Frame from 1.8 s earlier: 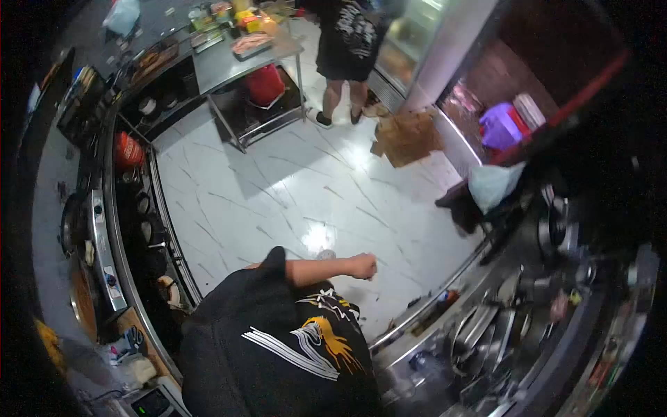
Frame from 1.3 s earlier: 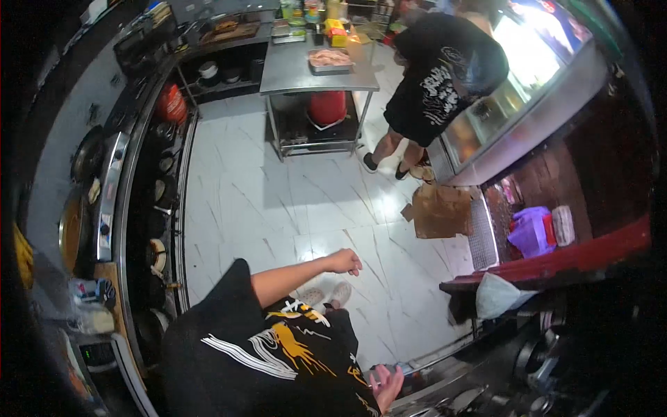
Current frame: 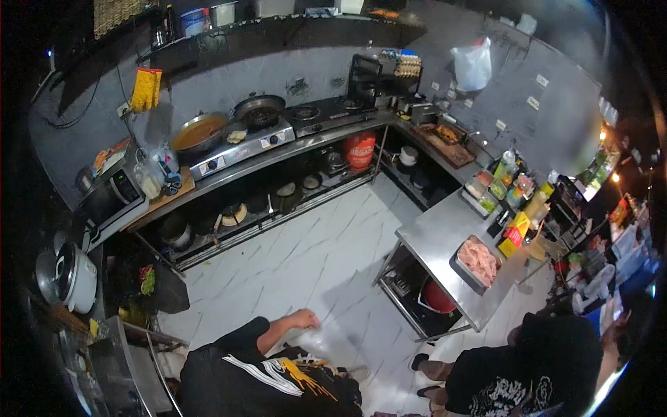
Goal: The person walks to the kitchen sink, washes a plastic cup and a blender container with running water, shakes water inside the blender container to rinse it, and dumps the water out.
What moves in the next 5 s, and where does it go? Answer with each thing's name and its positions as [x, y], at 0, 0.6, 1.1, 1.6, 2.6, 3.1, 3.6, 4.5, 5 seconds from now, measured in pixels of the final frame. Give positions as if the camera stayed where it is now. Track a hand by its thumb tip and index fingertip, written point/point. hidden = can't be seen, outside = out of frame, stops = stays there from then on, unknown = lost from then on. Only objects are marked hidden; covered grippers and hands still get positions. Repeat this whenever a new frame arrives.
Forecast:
left hand: [311, 320]/[313, 321] [351, 324]/[351, 329] [400, 278]/[399, 280] [415, 306]/[413, 309] [469, 344]/[466, 344] [512, 313]/[511, 315] [510, 333]/[506, 335] [544, 255]/[542, 257] [537, 295]/[533, 297]
right hand: [379, 397]/[379, 400] [414, 369]/[402, 371] [439, 353]/[432, 358] [462, 373]/[456, 375] [575, 371]/[572, 355] [569, 356]/[561, 352] [568, 323]/[565, 324] [580, 219]/[582, 214] [579, 219]/[580, 219]

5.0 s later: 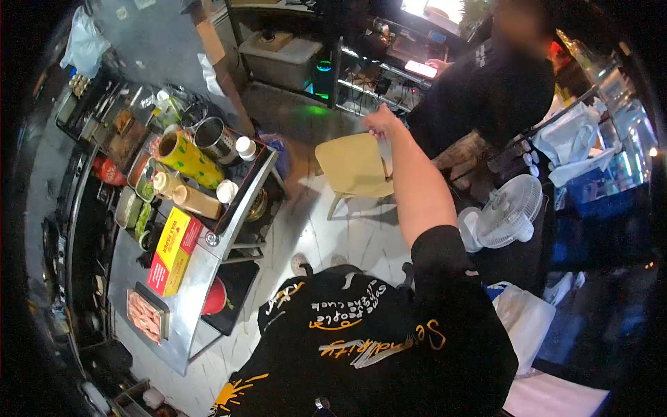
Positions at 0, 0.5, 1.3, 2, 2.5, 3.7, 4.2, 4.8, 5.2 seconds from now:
left hand: [270, 321]/[268, 320] [247, 283]/[250, 281] [262, 307]/[263, 309] [253, 266]/[258, 267] [252, 267]/[252, 270] [243, 264]/[247, 262] [279, 312]/[276, 310] [269, 374]/[270, 373] outside/[214, 415]
right hand: [362, 123]/[378, 112] [354, 118]/[375, 107] [376, 239]/[377, 245] [353, 243]/[353, 244] [346, 231]/[348, 236] [333, 204]/[334, 208] [332, 212]/[334, 211] [285, 274]/[292, 269] [226, 347]/[226, 339]

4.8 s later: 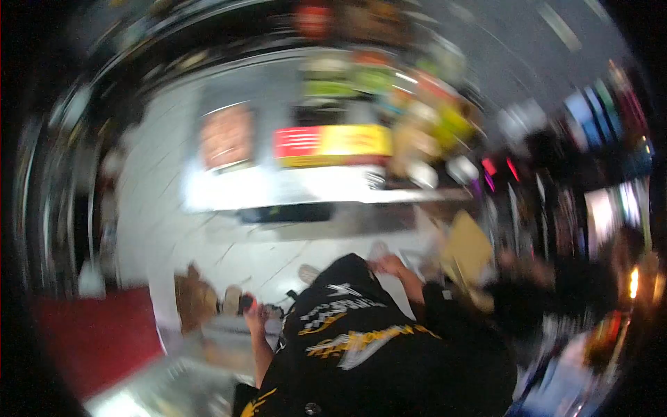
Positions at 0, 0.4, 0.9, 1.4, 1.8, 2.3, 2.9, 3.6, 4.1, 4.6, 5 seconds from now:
clear plastic cup: hidden hidden hidden [71, 161] [71, 161] [71, 161] [71, 161] [71, 161] [63, 154] [55, 155] [54, 154]
yellow and green sponge: hidden hidden [72, 135] [72, 135] [72, 135] [72, 135] [72, 135] [72, 135] [72, 136] [62, 141] [46, 156]
left hand: [260, 302]/[260, 301] [159, 269]/[163, 268] [179, 324]/[184, 328] [113, 276]/[115, 279] [88, 241]/[91, 242] [83, 238]/[82, 234] [72, 164]/[74, 164] [60, 153]/[57, 152] [56, 152]/[55, 154] [48, 150]/[46, 158] [46, 147]/[44, 155]
right hand: [373, 263]/[378, 265] [271, 254]/[276, 248] [121, 202]/[124, 198] [150, 196]/[154, 198] [130, 187]/[133, 188] [78, 167]/[79, 168] [87, 146]/[88, 147] [73, 132]/[75, 132] [66, 137]/[65, 135] [55, 141]/[56, 141] [43, 151]/[43, 154]

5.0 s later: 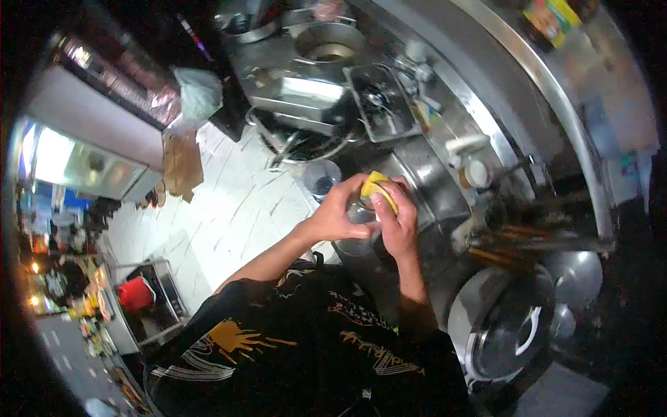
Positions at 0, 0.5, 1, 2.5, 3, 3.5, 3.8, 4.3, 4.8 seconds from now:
clear plastic cup: [360, 221] [361, 198] [335, 178] [369, 224] [403, 188] [403, 186] [409, 173] [413, 164] [401, 170]
yellow and green sponge: [378, 190] hidden hidden [374, 189] [450, 212] [482, 168] stops
left hand: [375, 228]/[380, 184] [323, 247]/[322, 184] [315, 215]/[302, 183] [388, 194]/[382, 185] [404, 158]/[410, 169] [407, 154]/[409, 164] [402, 147]/[412, 160] [385, 165]/[396, 172] [351, 215]/[356, 219]
right hand: [375, 201]/[377, 189] [258, 197]/[256, 181] [276, 201]/[280, 177] [365, 216]/[379, 196] [464, 216]/[462, 210] [455, 163]/[450, 159] [447, 159]/[448, 159] [406, 159]/[422, 149] [415, 156]/[401, 159]

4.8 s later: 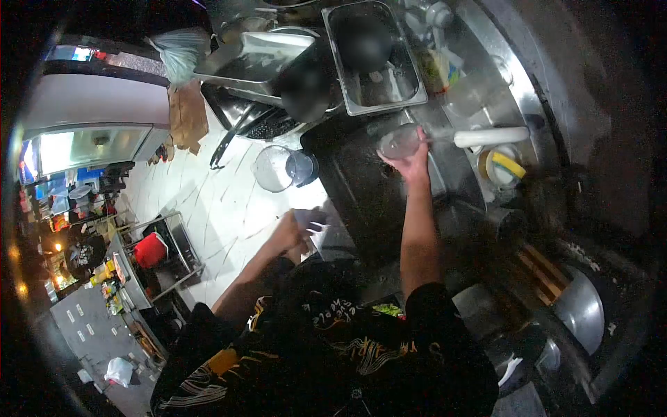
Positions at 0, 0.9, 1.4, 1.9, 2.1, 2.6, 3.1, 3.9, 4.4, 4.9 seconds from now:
clear plastic cup: [401, 143] [415, 142] [439, 139] [440, 193] [439, 194] [454, 233] [438, 298] [443, 293] stops
clear blender container with dark base: [285, 168] [293, 166] [348, 176] [393, 166] [406, 162] [432, 133] [414, 151] [407, 137] [413, 134] [412, 142]
left hand: [315, 214]/[325, 213] [316, 191]/[298, 159] [339, 204]/[346, 170] [371, 187]/[386, 146] [386, 177]/[402, 141] [425, 164]/[439, 146] [412, 176]/[423, 167] [409, 123]/[420, 135] [412, 131]/[423, 132] [400, 163]/[413, 124]
right hand: [418, 130]/[401, 130] [401, 153]/[434, 141] [418, 142]/[453, 132] [442, 166]/[434, 164] [427, 158]/[417, 169] [446, 236]/[464, 227] [427, 286]/[452, 300] [415, 111]/[430, 107] [419, 118]/[428, 120] [406, 149]/[418, 146]

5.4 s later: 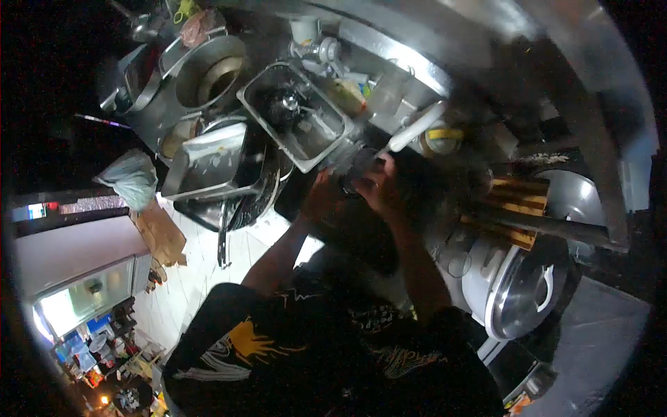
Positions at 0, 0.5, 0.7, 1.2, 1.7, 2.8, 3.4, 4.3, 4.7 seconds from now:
clear plastic cup: [452, 259] [452, 259] [452, 259] [452, 259] [452, 259] [381, 182] [364, 174] [359, 163] [366, 168]
clear blender container with dark base: [355, 169] [372, 156] [370, 158] [364, 171] [368, 166] [328, 215] [305, 215] [305, 224] [311, 222]
left hand: [344, 196]/[337, 168] [363, 181]/[362, 164] [363, 174]/[369, 166] [356, 170]/[362, 167] [371, 182]/[372, 161] [335, 206]/[344, 203] [323, 230]/[297, 198] [322, 240]/[298, 208] [326, 240]/[307, 206]
right hand: [357, 179]/[364, 172] [367, 163]/[384, 145] [371, 146]/[386, 136] [362, 159]/[377, 152] [356, 188]/[369, 179] [378, 198]/[406, 176] [355, 172]/[382, 155] [377, 155]/[363, 154] [349, 170]/[374, 155]

